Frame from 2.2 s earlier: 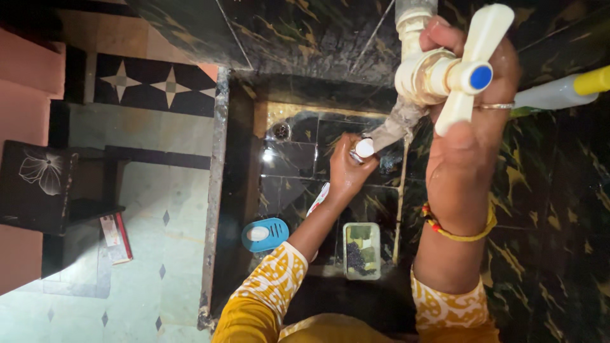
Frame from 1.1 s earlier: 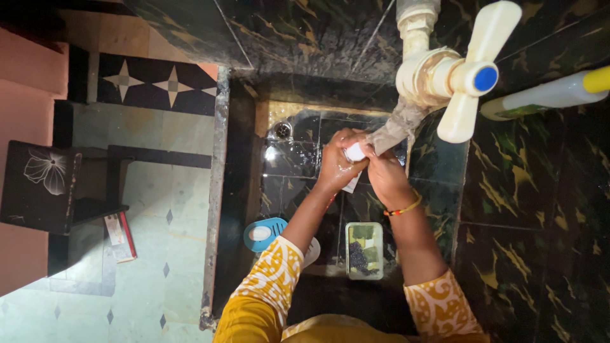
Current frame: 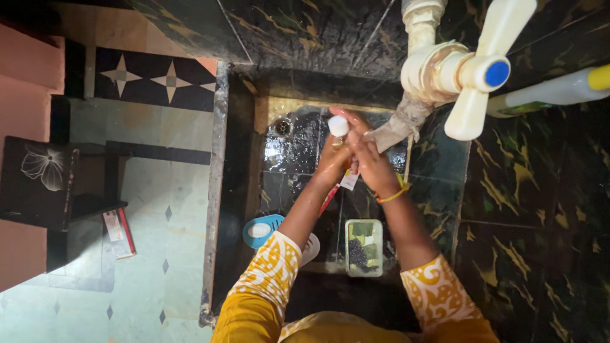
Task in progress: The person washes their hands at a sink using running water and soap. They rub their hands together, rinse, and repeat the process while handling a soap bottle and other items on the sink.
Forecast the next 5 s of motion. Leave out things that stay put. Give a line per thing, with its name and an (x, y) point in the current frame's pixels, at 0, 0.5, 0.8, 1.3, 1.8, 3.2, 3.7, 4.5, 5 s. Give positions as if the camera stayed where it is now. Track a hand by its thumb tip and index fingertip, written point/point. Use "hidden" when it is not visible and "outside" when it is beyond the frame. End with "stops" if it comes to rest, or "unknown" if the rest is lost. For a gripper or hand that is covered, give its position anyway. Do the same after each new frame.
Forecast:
small amber bottle with white cap: (338, 133) (334, 131) (367, 135) (361, 132) (351, 137) (508, 126) stops
small white tube with pink cap: (351, 177) (351, 177) (351, 177) (351, 177) (351, 177) (351, 177) (354, 172) (344, 156) (339, 148)
left hand: (355, 143)/(356, 127) (320, 121)/(339, 99) (370, 148)/(357, 122) (353, 138)/(350, 118) (350, 144)/(342, 126) (333, 151)/(337, 151) (297, 203)/(297, 198) (332, 159)/(330, 148) (314, 136)/(314, 128)
right hand: (354, 134)/(341, 115) (343, 141)/(340, 118) (380, 123)/(353, 123) (372, 137)/(357, 133) (368, 146)/(363, 143) (397, 174)/(394, 175) (347, 175)/(363, 174) (340, 156)/(337, 152) (324, 151)/(331, 137)

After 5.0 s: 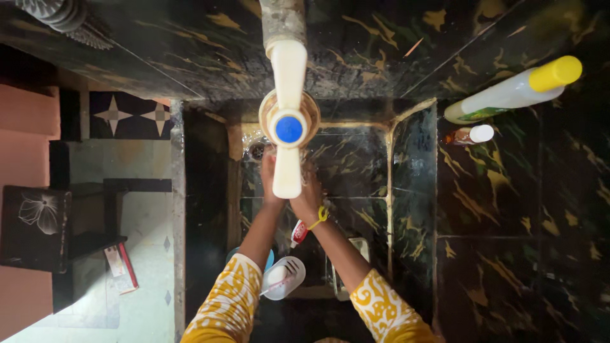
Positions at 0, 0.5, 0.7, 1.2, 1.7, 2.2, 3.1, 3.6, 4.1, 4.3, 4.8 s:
small white tube with pink cap: (305, 169) (293, 162) (314, 163) (310, 162) (314, 161) (297, 185) (332, 162) (306, 167) (307, 170) (303, 170) (340, 173)
left hand: (281, 158)/(282, 150) (259, 152)/(268, 148) (290, 160)/(294, 154) (297, 166)/(304, 161) (294, 169)/(303, 163) (292, 167)/(303, 171) (314, 168)/(321, 162) (293, 163)/(302, 163) (307, 171)/(304, 165) (301, 171)/(294, 170) (302, 167)/(307, 171)
right hand: (289, 174)/(295, 159) (303, 163)/(308, 157) (310, 163)/(314, 155) (299, 166)/(301, 163) (304, 171)/(309, 174) (296, 180)/(286, 175) (337, 173)/(337, 165) (318, 171)/(319, 161) (318, 170)/(318, 163) (316, 172)/(317, 163) (333, 176)/(332, 170)

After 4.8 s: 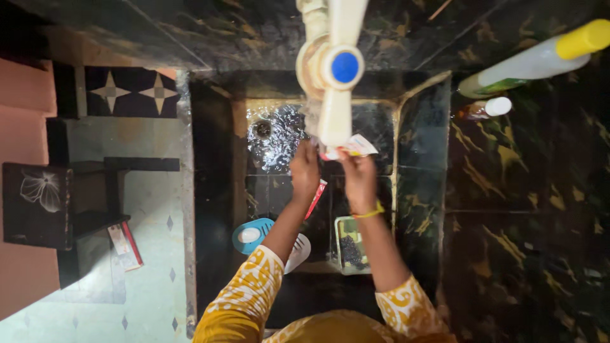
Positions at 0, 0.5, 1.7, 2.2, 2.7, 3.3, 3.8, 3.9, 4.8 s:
small white tube with pink cap: (351, 148) (483, 134) (478, 122) stops
red and white toothpaste tube: (315, 197) (315, 197) (324, 194) hidden hidden hidden (272, 128) (267, 125) (309, 164)
left hand: (311, 144)/(315, 149) (316, 147)/(322, 152) (322, 208)/(312, 204) (307, 175)/(312, 173) (310, 181)/(317, 180) (308, 175)/(317, 172) (305, 154)/(312, 145) (307, 156)/(314, 149) (314, 161)/(323, 161)
right hand: (343, 151)/(343, 146) (470, 136)/(468, 131) (347, 210)/(354, 202) (327, 148)/(324, 136) (324, 153)/(320, 143) (336, 171)/(332, 163) (334, 172)/(328, 166) (333, 174)/(328, 168) (345, 190)/(337, 187)

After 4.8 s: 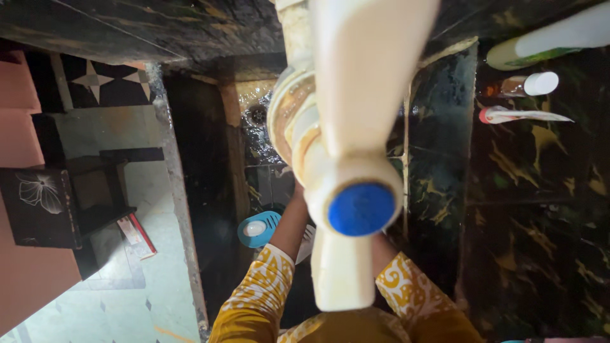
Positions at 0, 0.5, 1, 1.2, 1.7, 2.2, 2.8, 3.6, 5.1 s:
red and white toothpaste tube: (306, 160) (334, 182) (464, 177) (524, 159) (520, 136) (311, 106) stops
blue oval soap dish: (259, 229) (259, 229) (259, 229) (259, 229) (259, 229) (259, 229) (275, 226) (314, 163) (297, 157)
white oval soap bar: (254, 228) (254, 228) (254, 228) (254, 228) hidden hidden hidden (322, 164) (315, 148)
left hand: (312, 152)/(323, 150) (304, 134)/(318, 136) (295, 142)/(311, 143) (303, 149)/(313, 150) (283, 158)/(290, 159) (304, 149)/(311, 144) (269, 205)/(267, 199) (305, 155)/(301, 144) (300, 152)/(292, 143)
right hand: (350, 185)/(341, 181) (338, 194)/(332, 191) (432, 167)/(443, 160) (481, 144)/(484, 142) (475, 148)/(507, 141) (346, 175)/(348, 172) (313, 119)/(316, 136) (329, 163)/(333, 147) (308, 147)/(308, 134)

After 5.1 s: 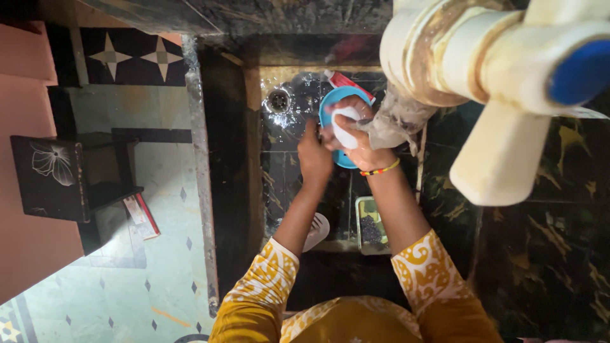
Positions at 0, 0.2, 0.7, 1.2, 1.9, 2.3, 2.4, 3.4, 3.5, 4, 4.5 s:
red and white toothpaste tube: (350, 85) (350, 85) (350, 85) (350, 85) (350, 85) (350, 85) (350, 85) (350, 85) (350, 85) (350, 85) (383, 37)
blue oval soap dish: (345, 126) (345, 128) (345, 126) (349, 117) (348, 125) (343, 132) (343, 131) (327, 140) (325, 142) (316, 148) (323, 163)
white oval soap bar: (346, 127) (357, 116) (351, 120) (352, 132) (343, 121) (336, 128) (335, 129) (323, 142) (322, 145) hidden hidden
left hand: (325, 132)/(318, 122) (328, 131)/(319, 121) (328, 127)/(320, 120) (330, 126)/(324, 118) (330, 129)/(322, 120) (327, 137)/(318, 126) (327, 137)/(319, 128) (306, 144)/(293, 136) (303, 146)/(290, 140) (311, 161)/(302, 154) (305, 176)/(296, 167)
right hand: (341, 125)/(342, 111) (348, 126)/(351, 112) (366, 99)/(351, 99) (368, 111)/(354, 99) (338, 125)/(340, 115) (347, 104)/(349, 113) (346, 99)/(346, 116) (367, 130)/(366, 131) (365, 140)/(365, 139) (359, 103)/(362, 96) (350, 106)/(356, 91)

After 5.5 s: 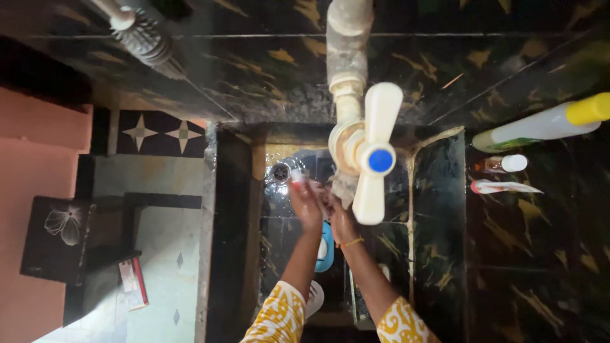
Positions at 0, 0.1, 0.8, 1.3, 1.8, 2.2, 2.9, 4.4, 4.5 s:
red and white toothpaste tube: (302, 186) (273, 196) (323, 203) (322, 219) (325, 220) (324, 214) (357, 212) (498, 211) (498, 211)
left hand: (304, 183)/(294, 174) (278, 190)/(274, 185) (326, 194)/(323, 180) (322, 200)/(324, 190) (324, 197)/(325, 188) (324, 198)/(321, 191) (337, 207)/(337, 203) (313, 196)/(318, 197) (326, 184)/(329, 179)
right hand: (334, 197)/(331, 188) (329, 182)/(324, 173) (325, 187)/(324, 179) (322, 196)/(326, 189) (323, 186)/(324, 181) (323, 184)/(322, 182) (348, 214)/(350, 208) (398, 230)/(394, 228) (360, 216)/(353, 215)

